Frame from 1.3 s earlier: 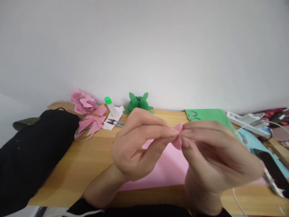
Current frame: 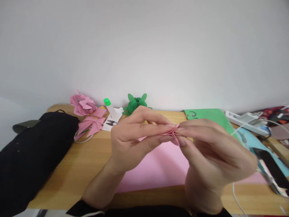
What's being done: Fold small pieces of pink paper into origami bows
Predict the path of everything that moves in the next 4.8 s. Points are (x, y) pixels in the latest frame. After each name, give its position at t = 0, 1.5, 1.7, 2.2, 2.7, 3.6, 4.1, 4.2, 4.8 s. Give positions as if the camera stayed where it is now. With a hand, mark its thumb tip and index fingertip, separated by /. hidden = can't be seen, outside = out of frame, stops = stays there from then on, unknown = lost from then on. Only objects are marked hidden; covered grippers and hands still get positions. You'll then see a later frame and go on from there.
small folded pink paper: (174, 134) (174, 130) (171, 129) (167, 121) (169, 123) (173, 121) (172, 116) (172, 117) (171, 130)
left hand: (173, 137)/(187, 128) (172, 127)/(183, 134) (169, 124)/(177, 134) (166, 117)/(172, 115) (168, 131)/(175, 114) (174, 131)/(185, 119) (169, 122)/(172, 120) (170, 122)/(173, 121) (167, 122)/(171, 131)
right hand: (175, 132)/(177, 130) (174, 128)/(177, 126) (172, 126)/(175, 125) (174, 121)/(173, 116) (175, 118)/(177, 117) (174, 127)/(185, 108) (172, 124)/(178, 110) (173, 124)/(178, 111) (173, 130)/(180, 116)

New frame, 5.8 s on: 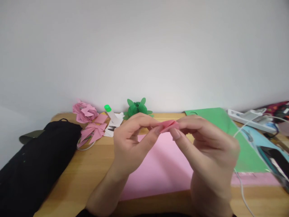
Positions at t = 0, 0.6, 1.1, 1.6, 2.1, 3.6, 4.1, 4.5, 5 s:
small folded pink paper: (168, 126) (167, 133) (168, 136) (166, 136) (168, 135) (168, 133) stops
left hand: (163, 127)/(168, 126) (166, 132)/(176, 131) (165, 133)/(173, 134) (164, 132)/(172, 135) (164, 131)/(172, 136) (164, 130)/(172, 135) stops
right hand: (170, 130)/(171, 130) (170, 135)/(172, 139) (171, 135)/(172, 134) (169, 135)/(170, 135) (169, 135)/(173, 134) (170, 131)/(172, 131) (170, 133)/(171, 130) (172, 131)/(172, 131) (171, 131)/(172, 133)

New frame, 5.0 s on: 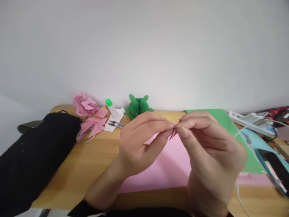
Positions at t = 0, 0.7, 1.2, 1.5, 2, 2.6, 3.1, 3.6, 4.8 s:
small folded pink paper: (174, 130) (174, 132) (176, 133) (174, 131) (172, 128) (172, 125) (167, 124) (172, 126) (175, 124)
left hand: (170, 127)/(178, 132) (168, 127)/(179, 132) (171, 129)/(181, 134) (170, 127)/(176, 133) (168, 123)/(170, 131) (178, 132)/(178, 131) (170, 126)/(170, 131) (174, 131)/(175, 125) (168, 123)/(171, 117)
right hand: (176, 129)/(178, 131) (174, 129)/(178, 130) (173, 130)/(178, 124) (174, 127)/(177, 127) (173, 122)/(172, 126) (175, 119)/(173, 130) (173, 122)/(171, 127) (176, 121)/(177, 125) (172, 129)/(184, 119)

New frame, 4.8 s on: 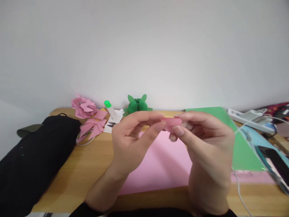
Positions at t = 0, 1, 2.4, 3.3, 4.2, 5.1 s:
small folded pink paper: (171, 124) (169, 122) (173, 128) (175, 129) (175, 125) (171, 126)
left hand: (165, 123)/(167, 117) (166, 125)/(172, 122) (169, 128)/(173, 131) (174, 133)/(181, 134) (170, 129)/(169, 135) (167, 133)/(176, 135)
right hand: (169, 129)/(180, 118) (175, 123)/(178, 117) (167, 132)/(174, 127) (172, 128)/(178, 130) (171, 126)/(175, 122) (166, 131)/(171, 130)

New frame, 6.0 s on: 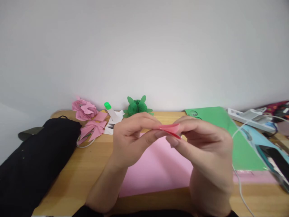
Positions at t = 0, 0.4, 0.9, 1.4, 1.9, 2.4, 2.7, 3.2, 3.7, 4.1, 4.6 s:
small folded pink paper: (170, 130) (169, 140) (173, 151) (175, 154) (175, 153) (175, 151) (176, 151) (177, 148) (179, 144) (179, 143) (170, 129)
left hand: (169, 132)/(174, 131) (166, 140)/(171, 139) (168, 149)/(174, 153) (173, 152)/(171, 152) (174, 153)/(173, 153) (173, 149)/(172, 152) (173, 148)/(172, 154) (176, 147)/(175, 147) (176, 143)/(178, 144) (174, 140)/(178, 142) (168, 129)/(173, 131)
right hand: (165, 138)/(170, 134) (174, 143)/(173, 136) (173, 146)/(174, 147) (172, 151)/(173, 149) (172, 146)/(177, 152) (172, 145)/(177, 150) (171, 144)/(178, 150) (171, 140)/(180, 147) (174, 136)/(179, 141) (175, 135)/(179, 142) (177, 132)/(175, 129)

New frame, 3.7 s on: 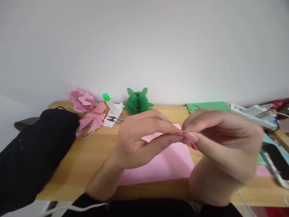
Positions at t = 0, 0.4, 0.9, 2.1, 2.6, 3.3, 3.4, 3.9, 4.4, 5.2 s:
small folded pink paper: (187, 139) (187, 138) (177, 122) (174, 119) (174, 117) (173, 118) (173, 118) stops
left hand: (183, 138)/(186, 139) (180, 135)/(186, 137) (175, 123)/(181, 125) (171, 119)/(175, 123) (175, 126)/(182, 119) (176, 125)/(181, 122) (176, 125)/(181, 121) (173, 124)/(180, 118) (171, 123)/(179, 114) (172, 123)/(178, 117)
right hand: (182, 131)/(190, 136) (182, 129)/(189, 136) (183, 126)/(184, 122) (178, 118)/(183, 121) (178, 116)/(183, 118) (179, 117)/(186, 118) (179, 117)/(185, 121) (181, 116)/(183, 122) (175, 121)/(180, 120) (175, 119)/(182, 119)

